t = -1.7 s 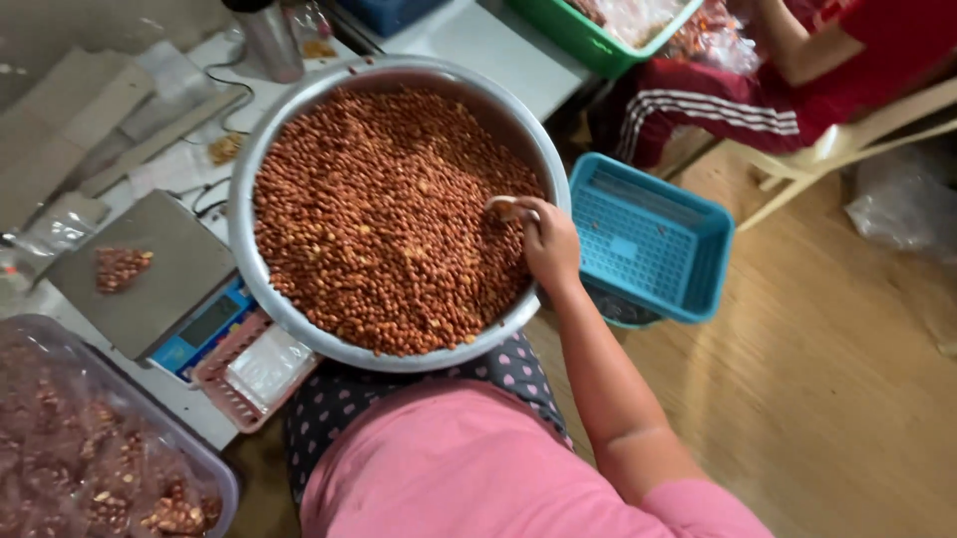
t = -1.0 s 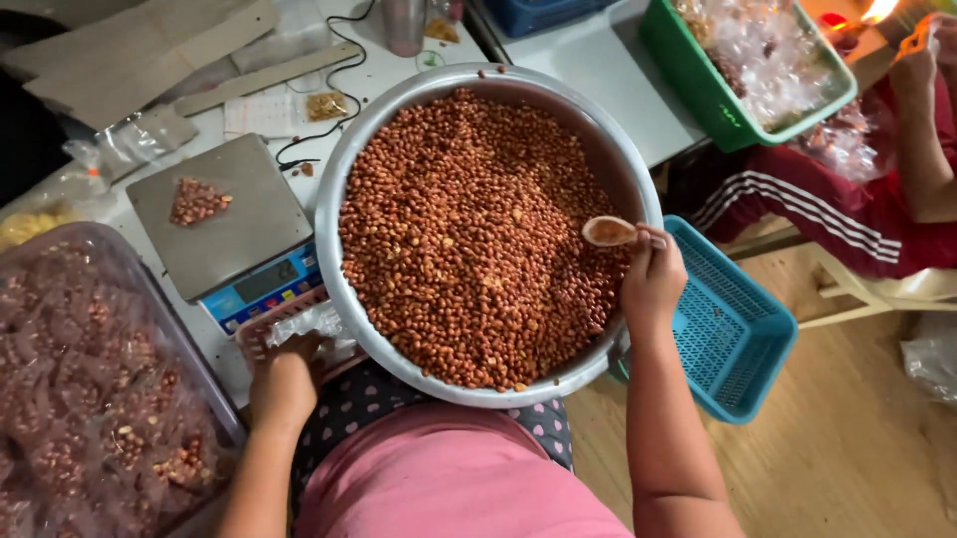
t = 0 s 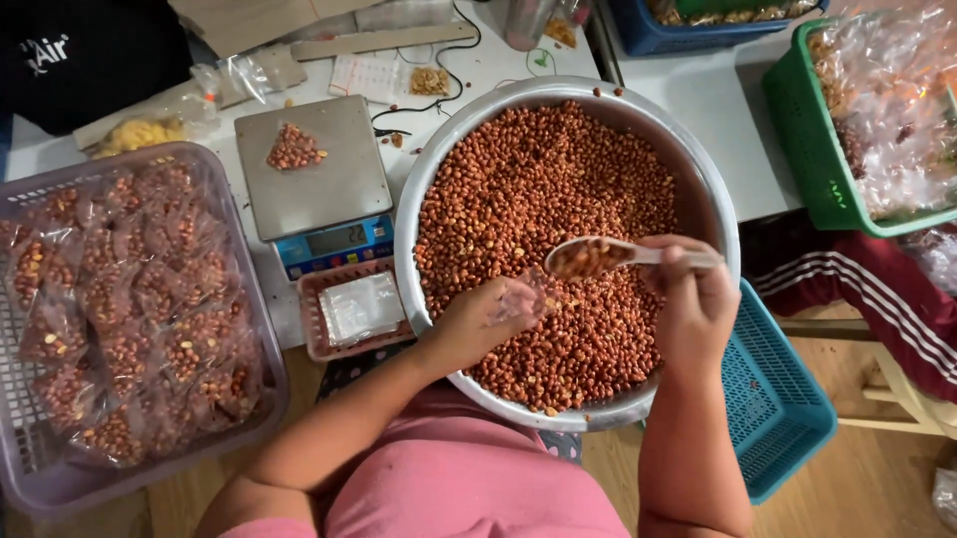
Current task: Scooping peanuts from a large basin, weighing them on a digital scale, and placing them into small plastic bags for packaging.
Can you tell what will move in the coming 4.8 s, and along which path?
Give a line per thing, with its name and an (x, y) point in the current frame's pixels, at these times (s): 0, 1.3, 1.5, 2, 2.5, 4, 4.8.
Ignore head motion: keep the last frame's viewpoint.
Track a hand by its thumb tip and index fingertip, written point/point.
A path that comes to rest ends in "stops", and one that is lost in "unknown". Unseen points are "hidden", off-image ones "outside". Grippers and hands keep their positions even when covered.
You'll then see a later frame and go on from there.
small plastic spoon: (613, 256) (654, 316) (654, 315) (653, 316) (656, 317) (661, 322) (658, 325)
small clear peanut bag: (295, 148) (470, 248) (523, 308) (525, 330) (419, 202) (292, 136) (292, 136)
small clear peanut bag: (519, 300) (300, 180) (300, 180) (300, 180) (300, 180) (506, 307) hidden
left hand: (535, 322)/(533, 292) (440, 215)/(434, 218) (518, 264)/(545, 276) (529, 289)/(555, 300) (420, 185)/(431, 188) (505, 290)/(522, 280) (349, 169)/(304, 122)
right hand: (671, 242)/(651, 241) (687, 334)/(678, 321) (688, 333)/(679, 321) (689, 334)/(680, 322) (692, 336)/(686, 324) (700, 339)/(687, 332) (704, 343)/(692, 334)

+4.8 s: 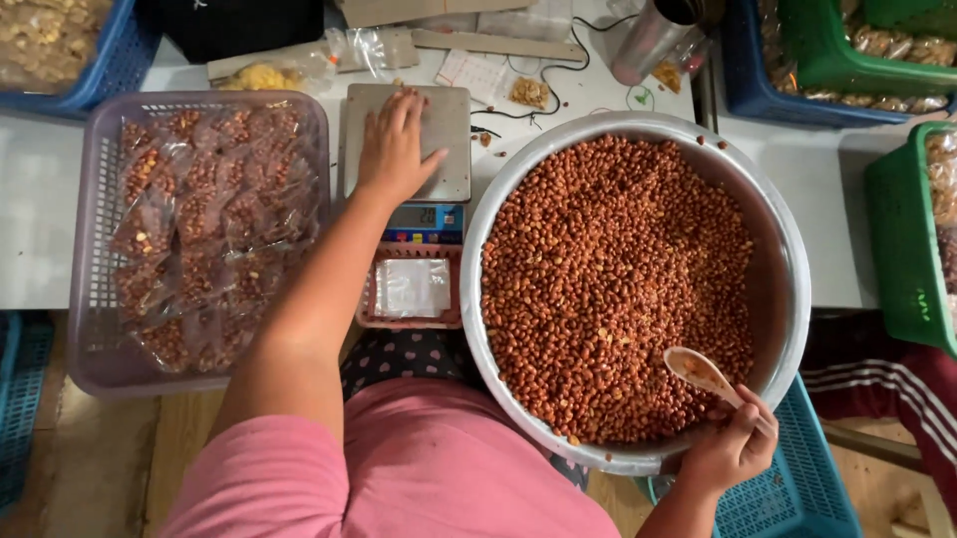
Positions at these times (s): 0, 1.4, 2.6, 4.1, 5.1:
small plastic spoon: (709, 378) (710, 381) (710, 380) (741, 366) (693, 335)
small clear peanut bag: (407, 102) (386, 149) (399, 142) hidden hidden
left hand: (446, 150)/(420, 97) (440, 176)/(435, 169) (557, 283)/(566, 300) (380, 301)/(361, 258) (400, 276)/(409, 260)
right hand: (755, 408)/(744, 397) (758, 411)/(744, 402) (760, 410)/(745, 401) (818, 387)/(802, 384) (744, 343)/(724, 333)

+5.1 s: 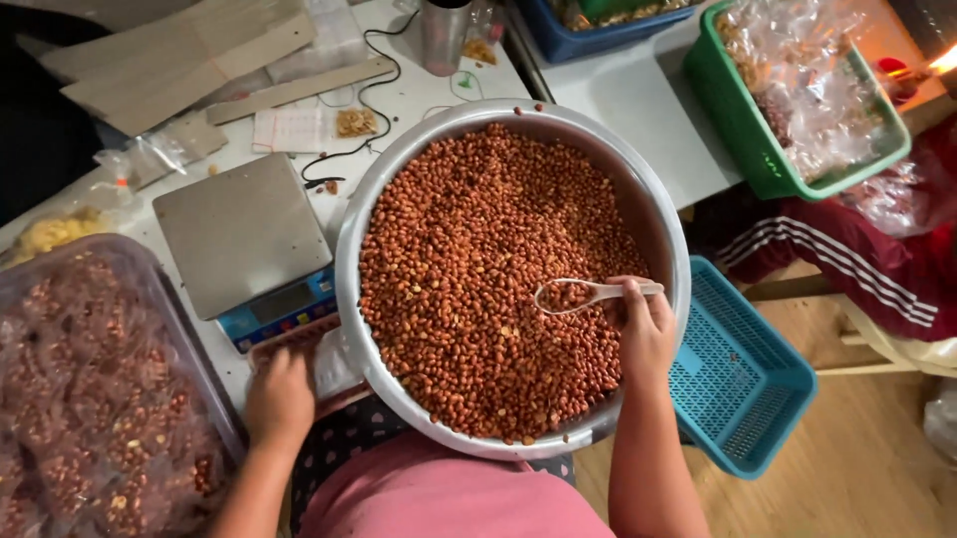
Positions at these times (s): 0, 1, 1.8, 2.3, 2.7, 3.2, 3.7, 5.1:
small plastic spoon: (589, 293) (560, 272) (613, 304) (638, 294) (644, 286) (630, 237) stops
small clear peanut bag: (329, 360) (484, 317) (245, 265) stops
left hand: (304, 363)/(307, 342) (496, 343)/(494, 303) (319, 292)/(296, 261) (381, 261)/(332, 216) (389, 263)/(335, 220) (387, 256)/(334, 217) (383, 262)/(334, 220) (371, 264)/(330, 221)
right hand: (632, 282)/(614, 279) (607, 293)/(584, 290) (654, 308)/(642, 305) (667, 304)/(666, 290) (677, 288)/(680, 274) (656, 208)/(659, 183) (653, 210)/(661, 236) (652, 204)/(666, 242)

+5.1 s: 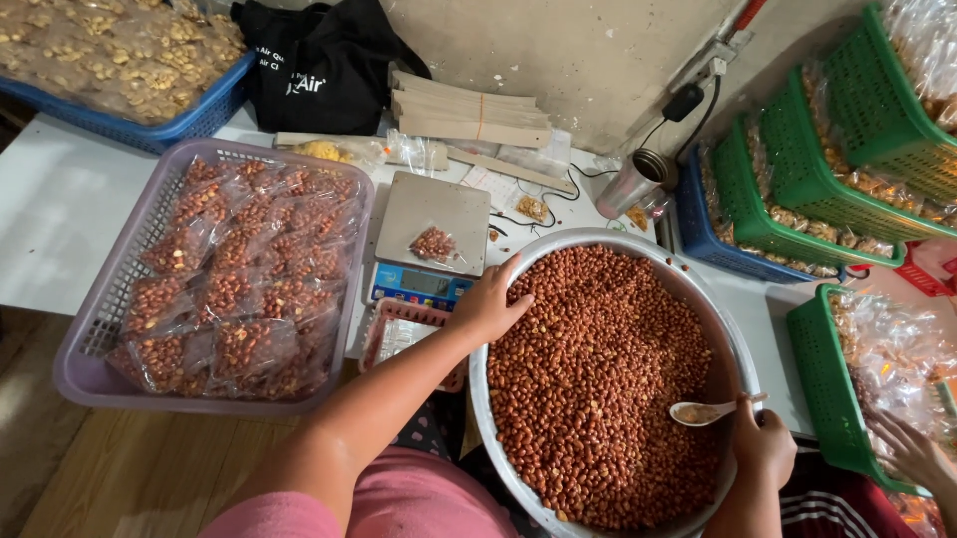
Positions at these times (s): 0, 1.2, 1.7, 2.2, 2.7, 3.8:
small plastic spoon: (707, 411) (707, 411) (705, 415) (660, 423) (668, 417) (652, 352)
small clear peanut bag: hidden hidden hidden hidden (417, 352) (582, 373)
left hand: (532, 295)/(519, 253) (532, 295)/(518, 253) (533, 290)/(516, 256) (398, 352)/(414, 330) (415, 355)/(412, 359) (598, 391)/(596, 369)
right hand: (746, 393)/(743, 434) (745, 392)/(743, 432) (746, 407)/(744, 425) (699, 419)/(680, 420) (720, 417)/(697, 426) (691, 358)/(679, 362)

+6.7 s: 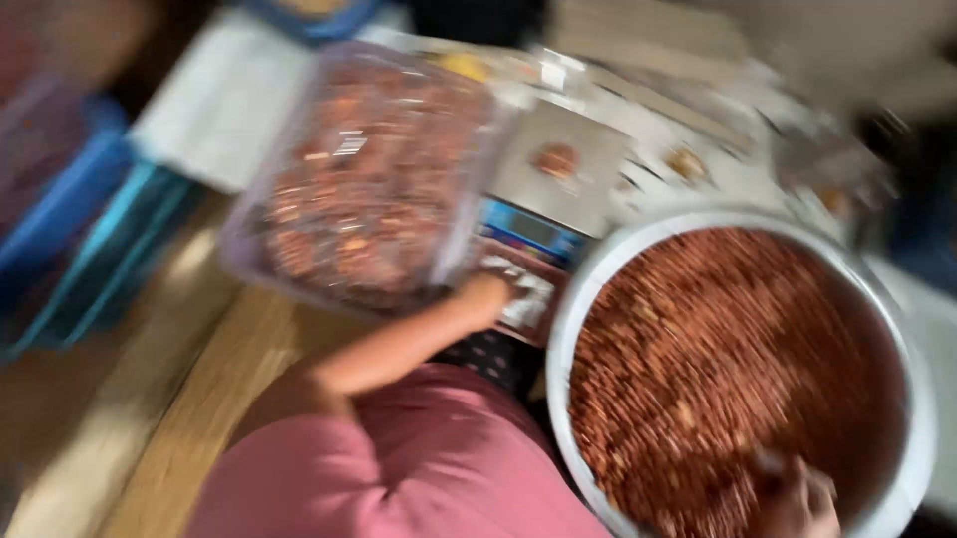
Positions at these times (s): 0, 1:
small plastic spoon: (778, 471) (743, 387)
small clear peanut bag: (519, 294) (668, 382)
left hand: (517, 306)/(518, 303) (666, 408)/(674, 385)
right hand: (800, 467)/(789, 469) (800, 416)/(779, 410)

